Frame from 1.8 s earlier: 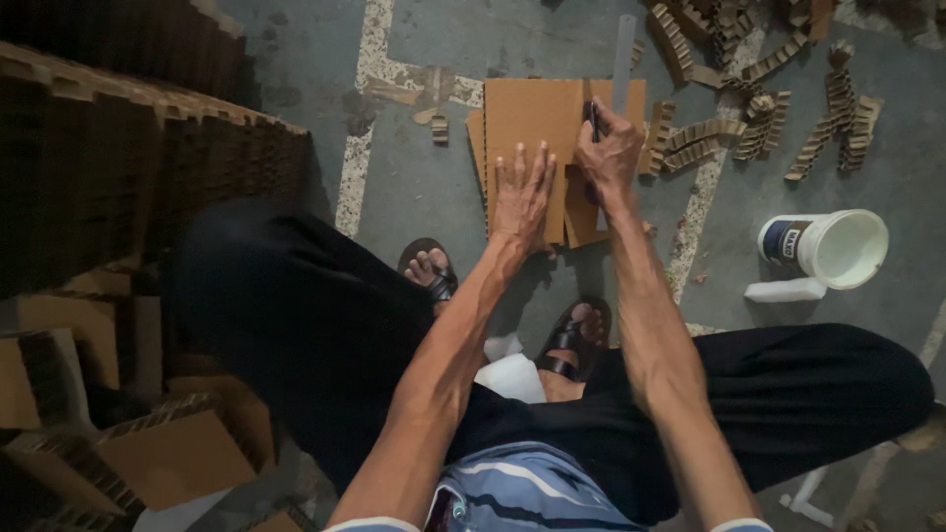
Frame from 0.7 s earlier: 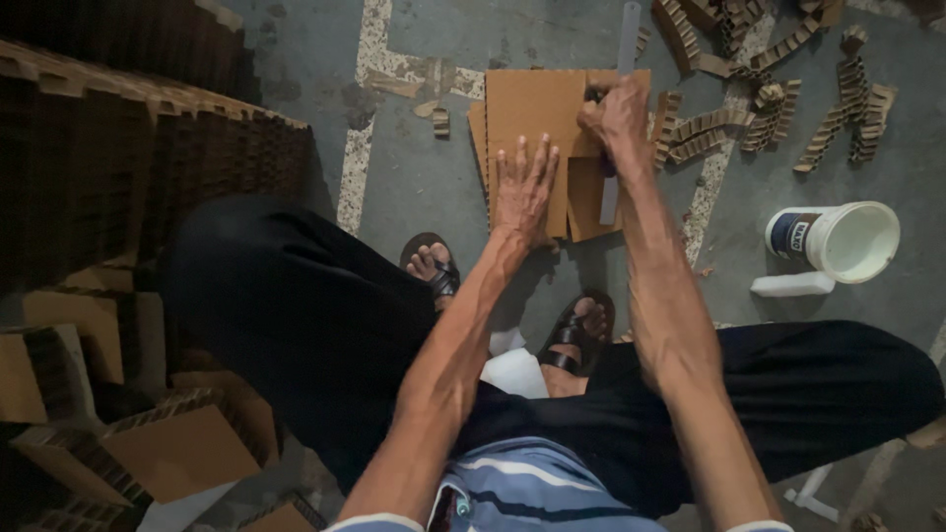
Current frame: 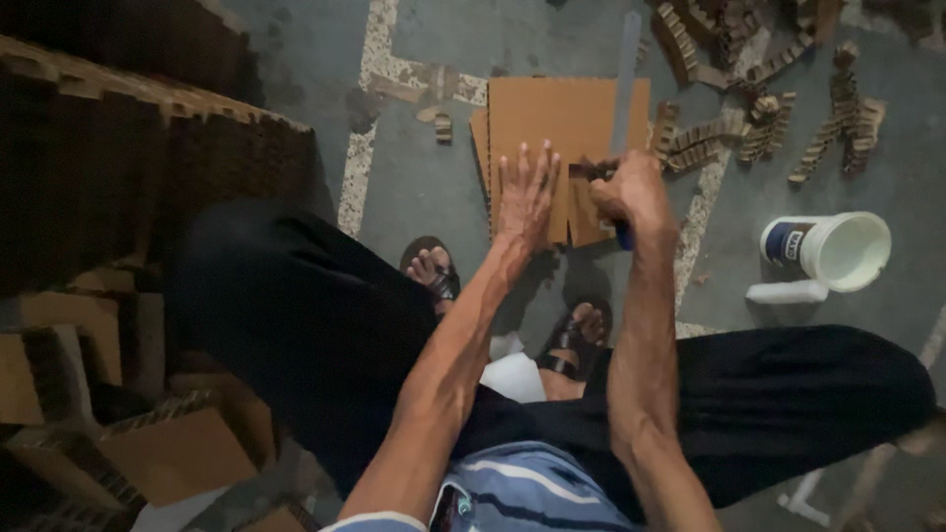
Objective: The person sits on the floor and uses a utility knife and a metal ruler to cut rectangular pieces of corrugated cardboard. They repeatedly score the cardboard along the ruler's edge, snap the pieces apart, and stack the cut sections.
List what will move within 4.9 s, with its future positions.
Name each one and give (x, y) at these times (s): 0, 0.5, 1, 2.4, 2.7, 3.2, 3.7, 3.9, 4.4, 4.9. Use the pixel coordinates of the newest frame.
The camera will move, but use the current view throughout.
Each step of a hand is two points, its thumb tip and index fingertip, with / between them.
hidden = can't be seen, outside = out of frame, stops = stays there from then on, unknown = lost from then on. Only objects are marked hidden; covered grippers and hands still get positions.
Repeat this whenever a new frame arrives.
utility knife: (606, 180) (570, 125) (570, 114) (577, 196) (585, 208) (621, 203) (620, 224) (618, 196) hidden hidden
metal ruler: (624, 95) (610, 88) (611, 82) (629, 131) (636, 136) (647, 133) (644, 167) hidden hidden hidden
scored L-shaped cardboard piece: (560, 129) (560, 129) (560, 129) (560, 129) (560, 129) (558, 138) (500, 114) (523, 94) (594, 120) (597, 159)
left hand: (544, 214)/(555, 149) (547, 246)/(549, 151) (543, 241)/(550, 158) (542, 214)/(555, 154) (545, 237)/(556, 156) (540, 213)/(486, 185) (482, 183)/(460, 190) (501, 193)/(495, 191) (533, 215)/(436, 174) (545, 267)/(515, 203)
right hand: (599, 176)/(603, 163) (568, 124)/(577, 99) (571, 112)/(570, 93) (578, 206)/(585, 191) (588, 222)/(593, 207) (604, 204)/(617, 202) (609, 224)/(629, 208) (607, 211)/(629, 187) (668, 218)/(674, 196) (674, 238)/(699, 207)

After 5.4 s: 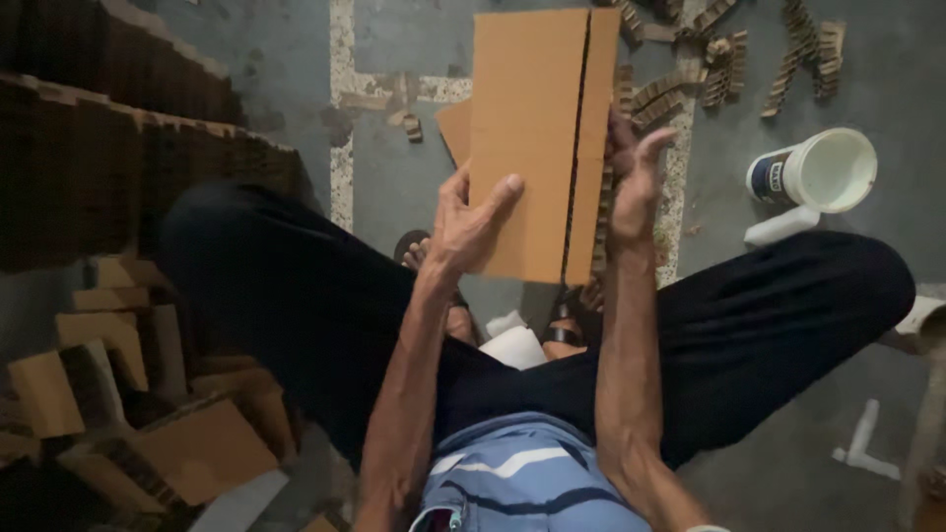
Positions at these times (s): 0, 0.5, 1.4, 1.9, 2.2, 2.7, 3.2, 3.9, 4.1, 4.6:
scored L-shaped cardboard piece: (540, 145) (557, 158) (526, 210) (519, 195) (520, 185) (552, 204) (549, 208) (529, 237) (531, 229) (523, 238)
left hand: (517, 179)/(516, 160) (531, 205)/(515, 182) (518, 204)/(518, 186) (514, 194)/(493, 162) (515, 218)/(463, 145) (532, 256)/(524, 236) (525, 250)/(521, 226) (528, 257)/(515, 237) (522, 250)/(519, 222) (524, 244)/(514, 220)
right hand: (668, 134)/(597, 96) (625, 152)/(621, 97) (570, 180)/(553, 164) (587, 162)/(568, 132) (556, 200)/(543, 157) (515, 229)/(512, 185) (512, 205)/(508, 187) (512, 182)/(516, 177) (519, 200)/(526, 159) (530, 213)/(525, 191)

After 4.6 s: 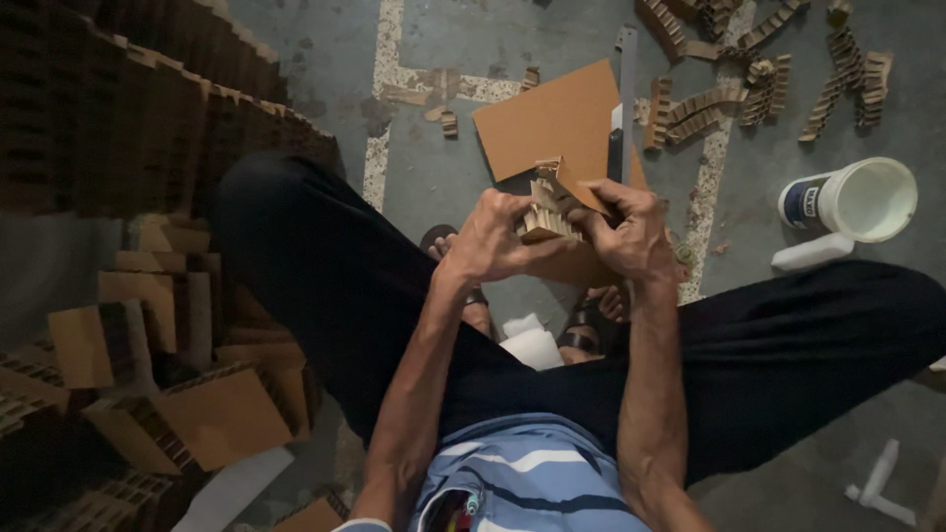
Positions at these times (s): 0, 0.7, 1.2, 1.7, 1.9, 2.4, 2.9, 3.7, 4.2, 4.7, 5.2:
scored L-shaped cardboard piece: (565, 236) (564, 231) (561, 230) (560, 225) (565, 230) (580, 212) (565, 215) (570, 219) (562, 254) (577, 219) (561, 228)
long curved cardboard strip: (569, 185) (585, 157) (556, 170) (552, 162) (594, 134) (700, 54) (676, 62) stops
short honeycomb cardboard strip: hidden hidden hidden hidden hidden hidden (628, 180) (686, 157) hidden hidden hidden
left hand: (568, 242)/(560, 217) (570, 246)/(565, 217) (550, 235)/(541, 209) (555, 234)/(537, 203) (564, 243)/(562, 214) (548, 227)/(545, 199) (559, 238)/(553, 206) (543, 239)/(539, 208) (586, 223)/(585, 177) (571, 238)/(562, 206) (572, 221)/(550, 217)
right hand: (576, 211)/(574, 188) (571, 185)/(581, 174) (594, 218)/(595, 182) (605, 194)/(604, 173) (621, 177)/(622, 165) (676, 172)/(687, 148) (612, 174)/(626, 167) (682, 186)/(687, 180) (576, 254)/(583, 184) (632, 193)/(618, 179) (590, 228)/(600, 201)

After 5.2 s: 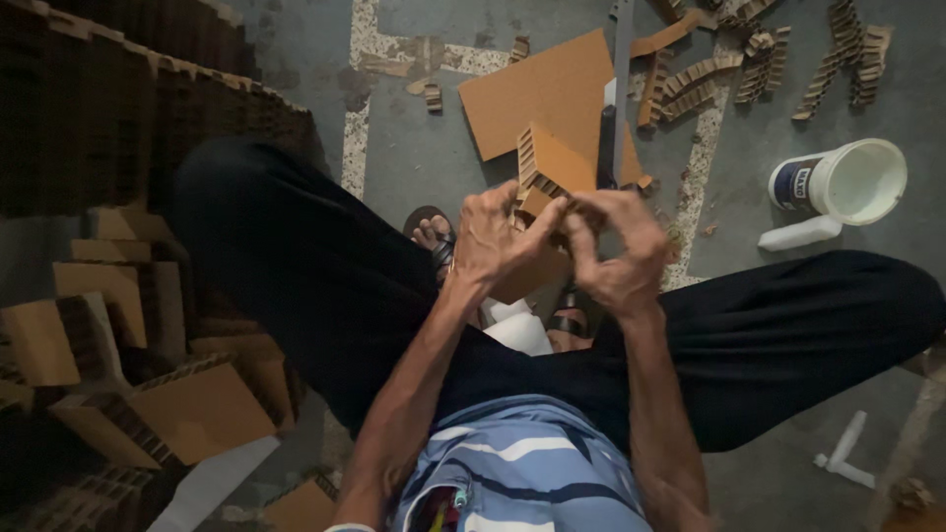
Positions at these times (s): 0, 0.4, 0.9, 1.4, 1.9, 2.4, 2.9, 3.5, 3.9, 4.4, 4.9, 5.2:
utility knife: (608, 133) (608, 133) (608, 133) (608, 133) (608, 133) (608, 133) (608, 133) (608, 133) (604, 129) (655, 139) (616, 174) (599, 185)
metal ruler: (621, 77) (621, 77) (621, 77) (621, 77) (621, 77) (621, 77) (621, 77) (621, 77) (617, 74) (619, 88) (627, 99) (627, 107)
scored L-shaped cardboard piece: (547, 214) (545, 256) (547, 245) (557, 247) (569, 228) (526, 251) outside hidden hidden hidden hidden hidden
honeycomb cardboard strip: hidden hidden hidden (582, 226) (691, 215) (720, 34) hidden hidden hidden hidden hidden hidden
left hand: (559, 207)/(535, 202) (565, 273)/(553, 239) (560, 274)/(562, 236) (558, 283)/(560, 249) (560, 268)/(568, 218) (465, 352)/(437, 197) outside (114, 427)/(50, 413) (102, 415)/(35, 416) (179, 371)/(62, 367) (500, 104)/(449, 100) (492, 107)/(483, 99)
right hand: (578, 215)/(589, 187) (553, 226)/(573, 199) (595, 190)/(602, 210) (572, 206)/(586, 215) (760, 176)/(725, 194) (620, 226)/(601, 186) (239, 462)/(199, 404) (422, 348)/(392, 323) (590, 149)/(624, 125) (625, 141)/(655, 137) (595, 182)/(617, 168) (580, 208)/(626, 161)

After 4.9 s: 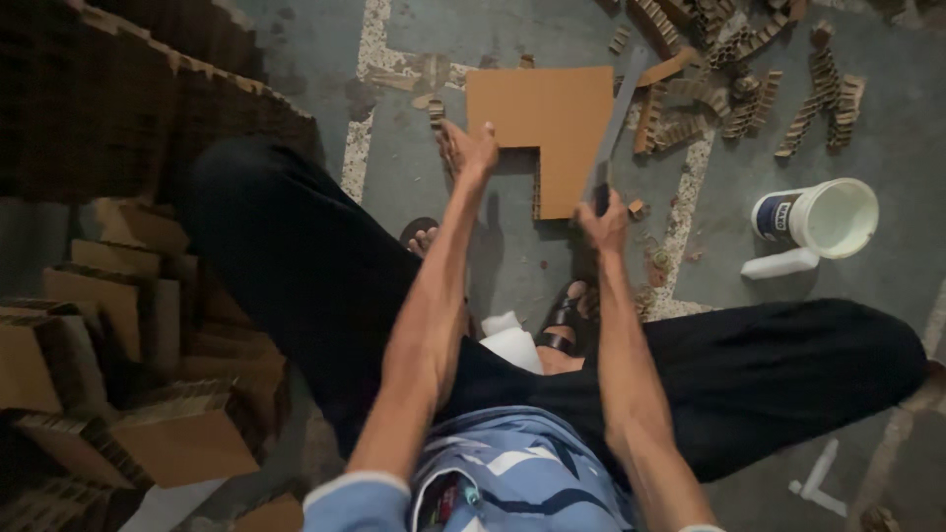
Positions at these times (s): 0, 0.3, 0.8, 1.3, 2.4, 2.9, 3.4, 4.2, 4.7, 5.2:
utility knife: (602, 197) (585, 206) (595, 206) (615, 174) (553, 113) (552, 104) (553, 100) (550, 152) (548, 172) (644, 184)
metal ruler: (615, 126) (615, 133) (626, 122) (639, 108) (627, 114) stops
left hand: (492, 123)/(442, 116) (484, 126)/(476, 116) (485, 143)/(477, 140) (506, 153)/(511, 97) (518, 165)/(517, 114) (517, 163)/(516, 111) stops
right hand: (581, 203)/(603, 190) (565, 227)/(611, 184) (582, 226)/(615, 188) (604, 174)/(620, 154) (550, 115)/(557, 91) (552, 109)/(556, 87) (552, 103)/(553, 95) (545, 156)/(549, 140) (547, 180)/(552, 162) (621, 185)/(627, 187)

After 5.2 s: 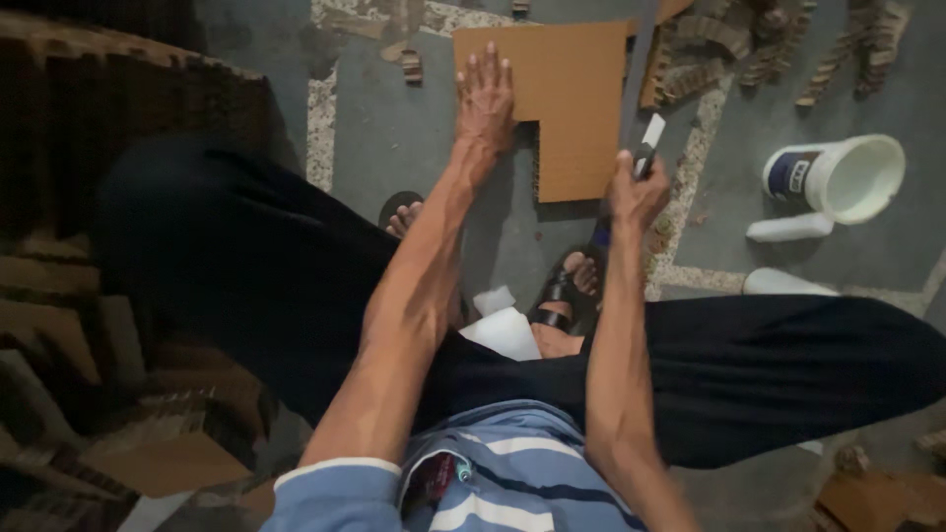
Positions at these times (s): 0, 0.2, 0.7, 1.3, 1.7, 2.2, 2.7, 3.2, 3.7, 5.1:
utility knife: (645, 160) (642, 149) (668, 151) (581, 209) (566, 212) (558, 208) stops
metal ruler: (636, 74) (636, 74) (636, 81) (551, 110) (546, 118) (538, 130) stops
left hand: (507, 120)/(501, 60) (504, 117)/(501, 57) (492, 108)/(497, 57) (509, 120)/(517, 56) (527, 131)/(537, 57) (530, 144)/(538, 58) stops
right hand: (620, 159)/(626, 161) (621, 142)/(639, 150) (644, 146)/(645, 147) (562, 205)/(570, 204) (551, 203)/(555, 182) (545, 201)/(549, 181) stops

